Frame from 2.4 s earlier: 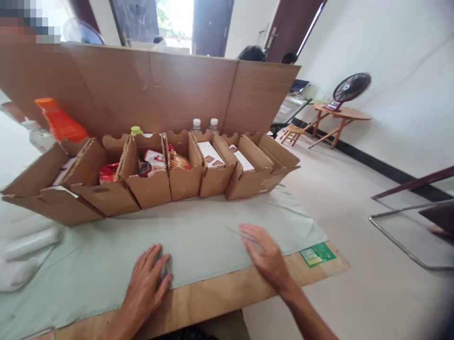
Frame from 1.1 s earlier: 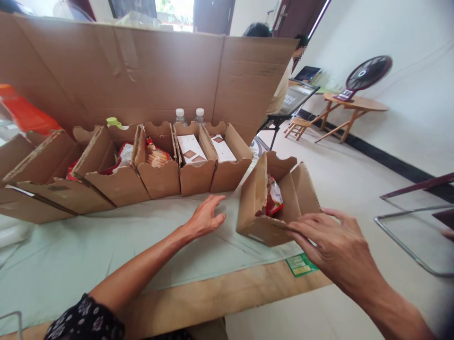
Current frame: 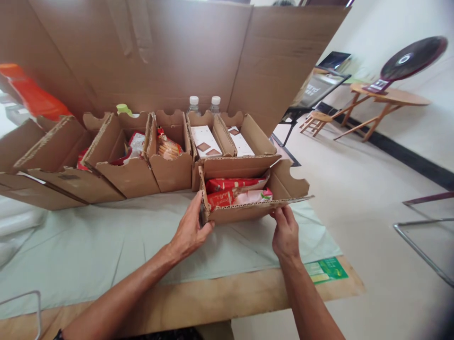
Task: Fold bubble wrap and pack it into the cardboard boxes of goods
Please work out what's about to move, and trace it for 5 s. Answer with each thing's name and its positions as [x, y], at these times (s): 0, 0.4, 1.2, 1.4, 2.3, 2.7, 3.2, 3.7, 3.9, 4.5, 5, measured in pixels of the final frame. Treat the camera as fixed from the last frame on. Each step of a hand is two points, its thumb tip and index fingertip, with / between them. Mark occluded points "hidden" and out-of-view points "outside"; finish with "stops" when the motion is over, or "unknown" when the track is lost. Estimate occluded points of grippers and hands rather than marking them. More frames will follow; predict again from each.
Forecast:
cardboard box of red snack packets: [248, 192] [249, 189] [262, 178] [262, 178] [262, 178] [262, 178] [262, 178] [262, 178] [263, 179] [245, 185] [245, 185]
bubble wrap sheet: hidden hidden hidden hidden outside [185, 246] [185, 246] [178, 250] [179, 252] [175, 251] [170, 251]
left hand: [210, 220]/[206, 192] [208, 220]/[204, 191] [165, 240]/[169, 215] [122, 255]/[129, 237] [103, 264]/[111, 245] [102, 270]/[113, 260] [138, 248]/[134, 254] [137, 249]/[139, 244] [164, 243]/[168, 233] [125, 256]/[130, 236] [168, 277]/[168, 241]
right hand: [276, 206]/[271, 199] [262, 211]/[262, 206] [271, 225]/[278, 216] [217, 241]/[213, 231] [10, 240]/outside [215, 273]/[219, 257] [225, 277]/[227, 258] [264, 229]/[283, 210] [254, 206]/[265, 194] [177, 269]/[172, 255] [160, 263]/[162, 236]

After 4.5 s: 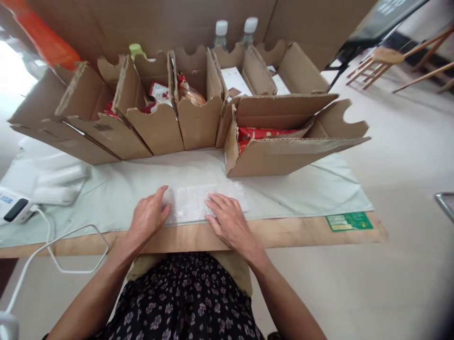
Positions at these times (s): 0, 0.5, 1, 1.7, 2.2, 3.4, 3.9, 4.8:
bubble wrap sheet: [206, 202] [201, 202] [203, 207] [203, 205] [202, 207] [207, 206] [199, 209] [187, 198]
left hand: [164, 204]/[164, 190] [202, 221]/[200, 194] [186, 224]/[182, 194] [196, 230]/[195, 204] [195, 230]/[195, 206] [185, 223]/[189, 206] [164, 210]/[167, 208] [182, 226]/[190, 214]
right hand: [210, 215]/[204, 204] [194, 210]/[193, 190] [229, 216]/[236, 190] [216, 220]/[221, 200] [220, 220]/[223, 199] [246, 221]/[245, 204] [232, 211]/[235, 211] [206, 239]/[211, 213]

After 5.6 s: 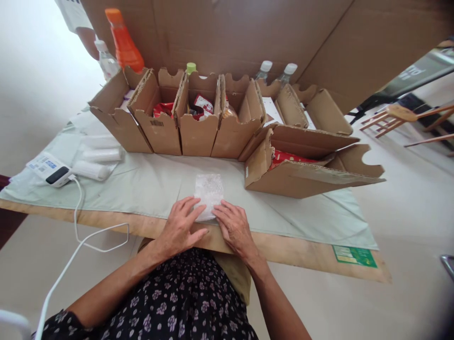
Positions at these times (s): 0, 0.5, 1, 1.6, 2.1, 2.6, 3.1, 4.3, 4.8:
cardboard box of red snack packets: [306, 163] [306, 163] [306, 163] [306, 163] [306, 163] [306, 163] [311, 168] [302, 173] [308, 170]
bubble wrap sheet: [209, 196] [213, 203] [213, 213] [212, 214] [239, 223] [244, 238] outside [273, 174] [282, 170]
left hand: [201, 221]/[205, 205] [199, 211]/[205, 204] [201, 213]/[208, 208] [211, 216]/[210, 208] [237, 230]/[237, 224] [242, 240]/[244, 240] [295, 179]/[305, 168] [277, 181]/[297, 180] [273, 194]/[254, 155]
right hand: [220, 217]/[209, 212] [222, 225]/[215, 216] [221, 214]/[214, 209] [219, 215]/[215, 211] [248, 227]/[240, 227] [255, 248]/[254, 218] outside [278, 170]/[282, 175] [352, 188]/[361, 173]

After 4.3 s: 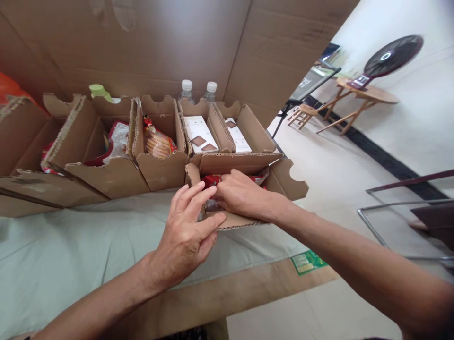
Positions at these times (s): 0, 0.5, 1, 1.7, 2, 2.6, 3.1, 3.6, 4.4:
cardboard box of red snack packets: [241, 192] [245, 188] [226, 206] [269, 159] [188, 217] [310, 206] [303, 193] [288, 159] [280, 143]
cardboard box with white carton: [248, 132] [248, 132] [248, 132] [248, 132] [248, 132] [248, 132] [248, 132] [248, 132] [250, 153]
left hand: [209, 222]/[227, 218] [212, 235]/[185, 187] [186, 281]/[146, 215] [166, 296]/[104, 198] [137, 317]/[92, 250] [289, 301]/[276, 229] [234, 260]/[245, 229] [231, 259]/[233, 235] [222, 251]/[224, 229]
right hand: [217, 197]/[222, 202] [282, 206]/[288, 182] [284, 263]/[284, 219] [376, 300]/[350, 262] [272, 276]/[264, 233] [407, 202]/[335, 169] [334, 238]/[315, 207] [283, 186]/[284, 173] [245, 165]/[240, 162]

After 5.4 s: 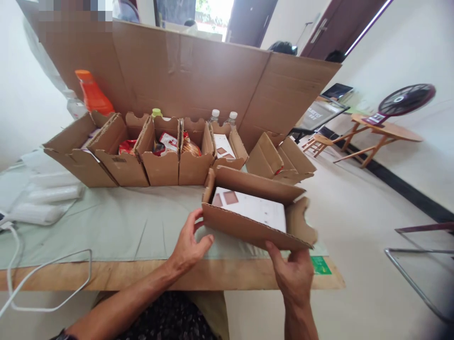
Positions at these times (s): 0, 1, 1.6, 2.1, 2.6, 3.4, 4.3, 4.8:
cardboard box with white carton: [254, 212] [217, 190] [222, 187] [228, 185] [219, 184] stops
long bubble wrap strip: hidden [57, 191] [57, 191] [57, 191] [57, 191] [117, 203] [181, 233] [184, 235]
left hand: [210, 234]/[205, 210] [182, 215]/[174, 199] [179, 206]/[179, 201] [180, 206]/[180, 207] [151, 221]/[155, 220] [116, 236]/[122, 233] [135, 236]/[135, 238] [135, 233]/[128, 240]
right hand: [265, 239]/[278, 234] [232, 219]/[243, 207] [215, 188]/[201, 173] [213, 174]/[210, 168] unknown

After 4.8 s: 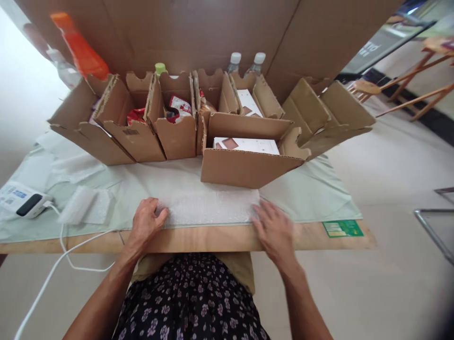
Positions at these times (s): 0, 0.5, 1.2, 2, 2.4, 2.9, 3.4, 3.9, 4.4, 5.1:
long bubble wrap strip: [209, 207] [207, 208] [222, 212] [217, 213] [218, 212] [216, 213] [215, 213] [218, 213] [197, 223] [186, 198]
left hand: [163, 208]/[158, 214] [165, 208]/[158, 216] [171, 208]/[169, 209] [203, 224]/[202, 202] [186, 218]/[180, 198] [214, 226]/[210, 205] [169, 212]/[161, 197] [167, 212]/[169, 209] [180, 179]/[181, 162] [183, 223]/[181, 203]
right hand: [251, 217]/[250, 209] [244, 207]/[244, 207] [270, 215]/[284, 201] [228, 218]/[236, 199] [264, 218]/[274, 206] [209, 220]/[210, 202] [289, 221]/[296, 212] [263, 214]/[267, 215] [206, 264]/[219, 229] [207, 232]/[205, 213]

